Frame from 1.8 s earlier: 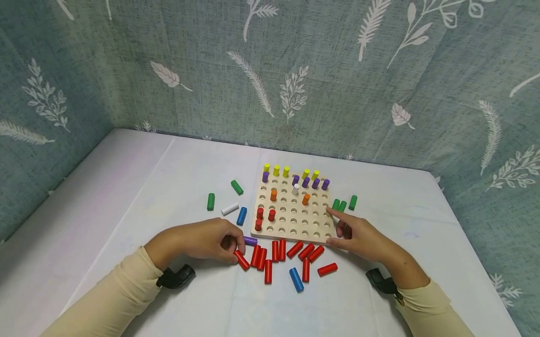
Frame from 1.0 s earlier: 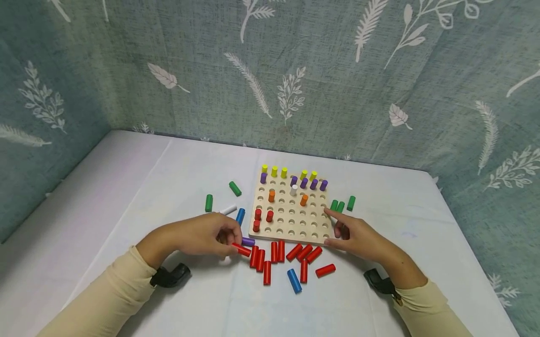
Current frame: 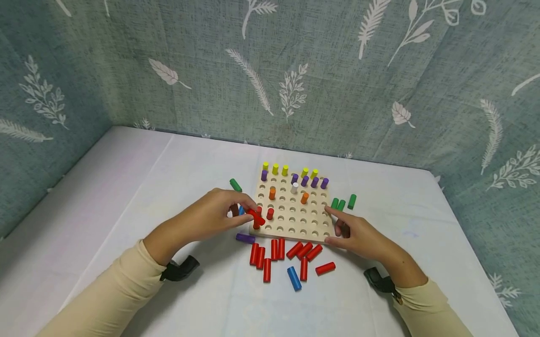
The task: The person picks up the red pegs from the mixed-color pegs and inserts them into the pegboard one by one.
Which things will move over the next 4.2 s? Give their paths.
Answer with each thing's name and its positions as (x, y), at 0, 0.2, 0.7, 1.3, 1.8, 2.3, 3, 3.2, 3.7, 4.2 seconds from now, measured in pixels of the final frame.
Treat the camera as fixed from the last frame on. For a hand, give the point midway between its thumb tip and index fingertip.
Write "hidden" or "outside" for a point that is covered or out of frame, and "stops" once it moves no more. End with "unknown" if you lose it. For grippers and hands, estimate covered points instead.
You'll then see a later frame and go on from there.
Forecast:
red wooden peg: (256, 217) (259, 216) (262, 216) (267, 220) (266, 223) stops
left hand: (248, 218) (251, 216) (258, 216) (263, 220) (262, 224) (264, 227) (264, 227) (263, 225) (260, 231) (253, 241)

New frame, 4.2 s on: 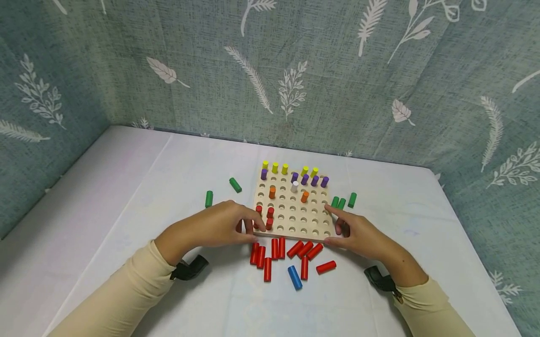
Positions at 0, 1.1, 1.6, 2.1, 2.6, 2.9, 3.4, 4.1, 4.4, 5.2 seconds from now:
red wooden peg: (255, 254) (255, 254) (255, 254) (255, 254) (256, 255) (257, 254) (256, 251) (259, 251) (264, 249) (270, 235)
red wooden peg: (267, 270) (267, 270) (267, 270) (267, 270) (274, 271) (275, 271) (275, 271) (285, 273) stops
left hand: (253, 240) (252, 253) (250, 253) (249, 254) (249, 255) (250, 255) (249, 254) (251, 254) (253, 252) (260, 237)

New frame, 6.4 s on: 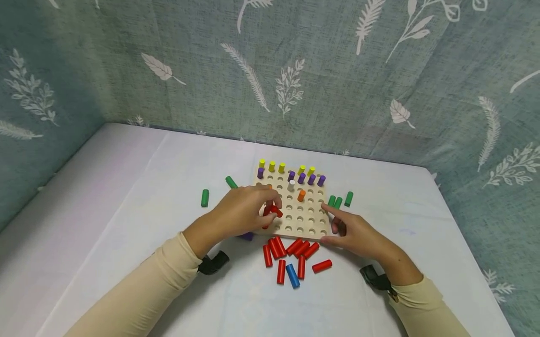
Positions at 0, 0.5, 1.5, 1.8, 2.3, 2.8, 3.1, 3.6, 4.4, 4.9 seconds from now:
left hand: (269, 214) (272, 213) (273, 214) (274, 214) (274, 214) (275, 213) (274, 214) (277, 210) (273, 233) (268, 247)

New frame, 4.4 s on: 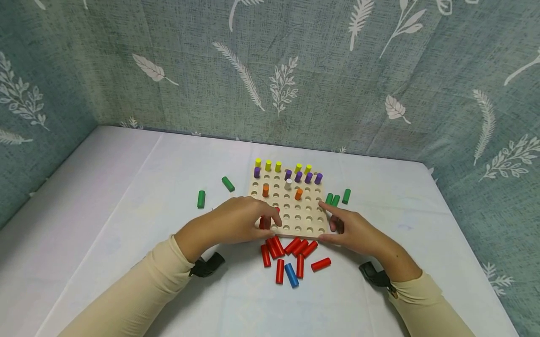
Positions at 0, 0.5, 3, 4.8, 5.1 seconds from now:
red wooden peg: (266, 256) (266, 256) (279, 244) (275, 222) (274, 222)
left hand: (270, 233) (265, 247) (273, 245) (268, 225) (267, 226)

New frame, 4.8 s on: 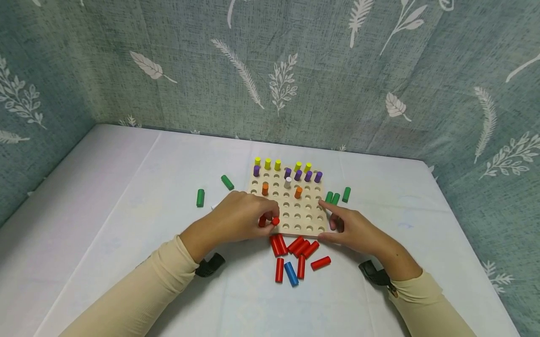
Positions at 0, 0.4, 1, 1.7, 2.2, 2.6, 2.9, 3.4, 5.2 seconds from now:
left hand: (268, 224) (266, 225) (268, 226) (269, 227) (271, 217) (259, 202) (251, 209) (248, 215) unknown

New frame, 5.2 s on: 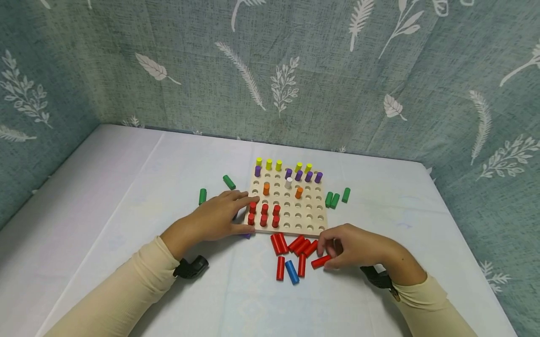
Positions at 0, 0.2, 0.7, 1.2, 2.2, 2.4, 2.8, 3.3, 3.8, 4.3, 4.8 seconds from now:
red wooden peg: (321, 262) (321, 262) (321, 263) (321, 263) (313, 238) (313, 228) (307, 219) (299, 208) (295, 210) (292, 211) (290, 213)
right hand: (315, 262) (315, 262) (314, 263) (314, 262) (307, 241) (306, 232) (299, 222) (289, 211) (286, 210) (284, 212) (280, 211)

